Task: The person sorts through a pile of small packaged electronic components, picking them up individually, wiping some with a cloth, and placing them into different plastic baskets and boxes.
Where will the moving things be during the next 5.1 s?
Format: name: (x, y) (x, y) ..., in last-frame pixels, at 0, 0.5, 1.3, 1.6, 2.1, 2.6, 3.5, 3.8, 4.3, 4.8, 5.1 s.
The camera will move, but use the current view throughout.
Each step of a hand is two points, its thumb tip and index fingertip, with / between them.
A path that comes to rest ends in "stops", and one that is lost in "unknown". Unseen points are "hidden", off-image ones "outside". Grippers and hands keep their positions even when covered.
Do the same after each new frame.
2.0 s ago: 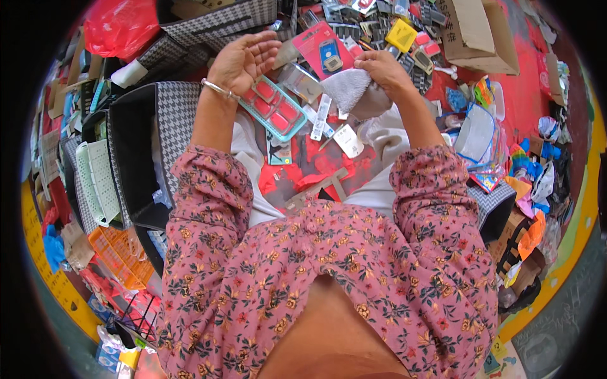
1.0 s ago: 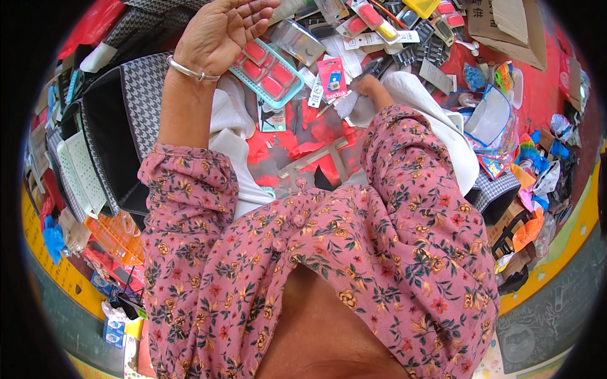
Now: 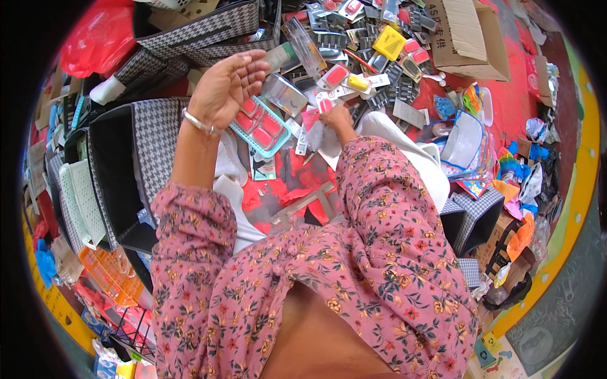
light gray wiping cloth: (324, 135) (278, 119) (271, 131) (309, 88) (285, 102) (293, 50) (284, 47) (336, 40) (290, 51) (274, 58) (309, 57)
red item in blister pack: (325, 105) (306, 79) (279, 191) (266, 205) (203, 84) hidden hidden (310, 118) (265, 84) (254, 54) (236, 57)
left hand: (245, 57)/(260, 55) (269, 45)/(293, 48) (275, 125)/(295, 133) (279, 131)/(301, 137) (198, 45)/(232, 45) (276, 55)/(306, 59) (257, 50)/(299, 54) (280, 60)/(315, 74) (249, 44)/(288, 33) (247, 43)/(275, 41) (203, 36)/(218, 30)
right hand: (322, 114)/(333, 112) (271, 86)/(292, 74) (275, 100)/(277, 96) (313, 66)/(315, 68) (299, 80)/(308, 74) (285, 65)/(298, 60) (280, 80)/(284, 75) (349, 27)/(350, 30) (296, 56)/(298, 52) (275, 79)/(273, 73) (315, 80)/(312, 71)

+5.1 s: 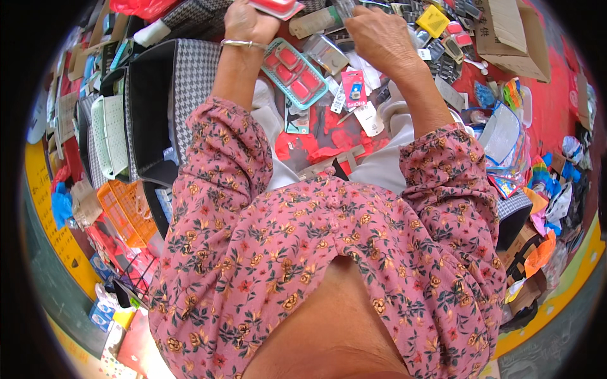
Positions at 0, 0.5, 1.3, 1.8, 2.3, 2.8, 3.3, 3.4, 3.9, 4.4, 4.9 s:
light gray wiping cloth: (345, 9) (284, 39) (491, 123) (427, 173) (417, 157) (433, 151) (410, 84) (397, 71) (390, 61) (350, 58) (305, 13)
red item in blister pack: (276, 5) outside (518, 124) (445, 154) (453, 144) (453, 144) hidden hidden hidden hidden hidden
red item in blister pack: (375, 42) (375, 42) (375, 42) (375, 42) (375, 42) (375, 42) (375, 42) (375, 42) (381, 35) (339, 18) outside
left hand: outside outside (278, 24)/(290, 25) (311, 49)/(317, 52) (313, 57)/(317, 62) (323, 63)/(326, 69) (343, 61)/(346, 69) (344, 63)/(347, 70) (324, 52)/(334, 58) (325, 9)/(348, 14) outside
right hand: (350, 29)/(348, 23) outside (520, 133)/(515, 126) (443, 166)/(441, 164) (436, 151)/(434, 150) (450, 145)/(449, 145) (409, 57)/(407, 51) (392, 49)/(386, 41) (387, 43)/(389, 35) (338, 27)/(354, 22) outside

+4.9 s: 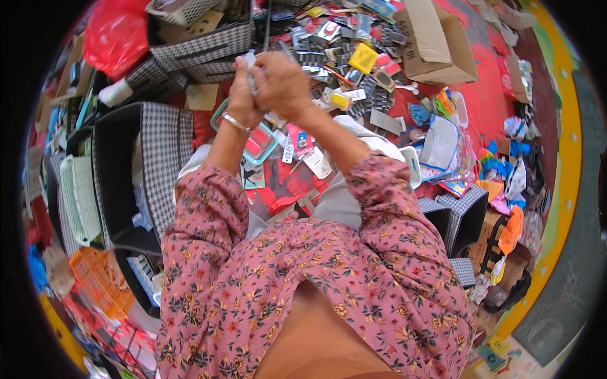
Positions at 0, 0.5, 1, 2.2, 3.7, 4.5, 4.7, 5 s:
light gray wiping cloth: (253, 80) (291, 75) (282, 74) (297, 97) (265, 68) (293, 87) (273, 91) (293, 85)
red item in blister pack: (249, 61) (248, 73) (245, 72) (270, 85) (266, 86) (234, 80) (247, 72) (225, 70)
left hand: (241, 61)/(265, 59) (214, 60)/(248, 53) (219, 61)/(252, 47) (258, 72)/(278, 72) (277, 97)/(275, 79) (210, 74)/(229, 61) (223, 67)/(243, 55) (203, 66)/(220, 52)
right hand: (263, 64)/(269, 63) (303, 52)/(306, 50) (290, 59)/(295, 57) (284, 62)/(283, 64) (278, 63)/(284, 58) (300, 75)/(304, 75) (278, 73)/(281, 72) (276, 92)/(282, 94)

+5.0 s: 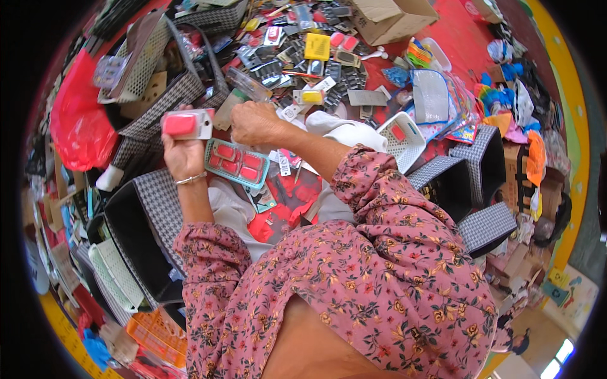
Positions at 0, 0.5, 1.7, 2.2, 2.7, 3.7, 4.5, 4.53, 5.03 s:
light gray wiping cloth: (241, 111) (268, 90) (406, 178) (422, 145) (397, 178) (374, 142) (369, 149) (369, 148) (367, 135)
red item in blister pack: (182, 124) (249, 39) (391, 160) (400, 146) (397, 151) hidden hidden hidden hidden
dark gray item in blister pack: hidden hidden (366, 136) (366, 136) (366, 136) (371, 130) (369, 116) (371, 118) (362, 100)
left hand: (162, 130)/(171, 110) (172, 115)/(194, 97) (217, 137)/(229, 135) (240, 144)/(248, 146) (244, 150)/(250, 153) (251, 154)/(259, 155) unknown
right hand: (231, 123)/(241, 121) (275, 56)/(279, 61) (406, 160)/(406, 161) (399, 138)/(399, 140) (402, 158)/(405, 161) (381, 122)/(382, 120) (371, 133)/(372, 127) (372, 133)/(373, 127) (368, 115)/(365, 115)

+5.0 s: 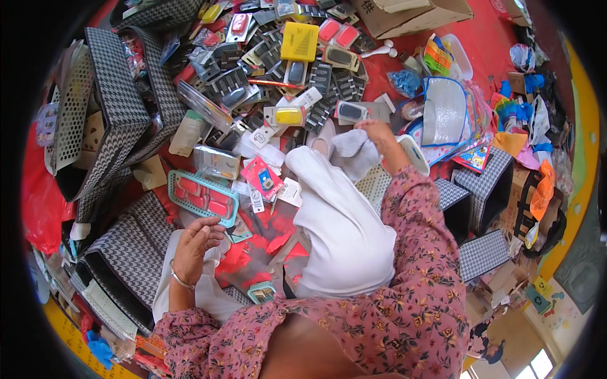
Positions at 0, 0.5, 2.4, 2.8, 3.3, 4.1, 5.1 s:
light gray wiping cloth: (354, 153) (335, 55) (307, 120) (264, 211) (236, 241) (138, 216) (148, 174)
red item in blister pack: (346, 36) (346, 32) (310, 75) (214, 199) (144, 216) hidden (154, 201)
left hand: (207, 226)/(217, 221) (211, 225)/(221, 221) (214, 225)/(221, 217) (189, 217)/(201, 192) (130, 218)/(150, 181) (139, 204)/(160, 192) (124, 202)/(145, 179)
right hand: (358, 127)/(354, 127) (340, 33)/(357, 22) (312, 99)/(291, 73) (239, 209)/(210, 227) (185, 225)/(197, 233) (127, 204)/(133, 196) (147, 167)/(154, 155)

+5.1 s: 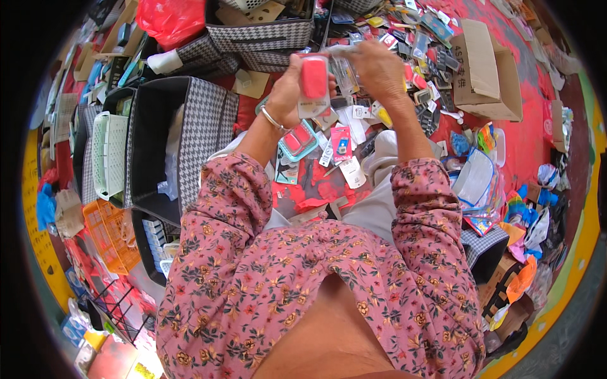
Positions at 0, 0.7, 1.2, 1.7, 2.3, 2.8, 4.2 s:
light gray wiping cloth: (343, 59) (333, 102) (318, 60) (313, 66) (322, 127) (319, 112) (436, 213)
red item in blister pack: (314, 79) (293, 68) (308, 78) (295, 73) (293, 58) (306, 61) hidden
left hand: (293, 54)/(324, 60) (265, 55)/(303, 54) (295, 54)/(322, 59) (287, 56)/(310, 57) (273, 49)/(294, 41) (297, 52)/(284, 43) (307, 102)/(300, 94)
right hand: (356, 54)/(363, 55) (343, 98)/(347, 102) (327, 68)/(326, 63) (323, 84)/(320, 79) (319, 85)/(323, 105) (324, 82)/(328, 86) (417, 202)/(417, 204)

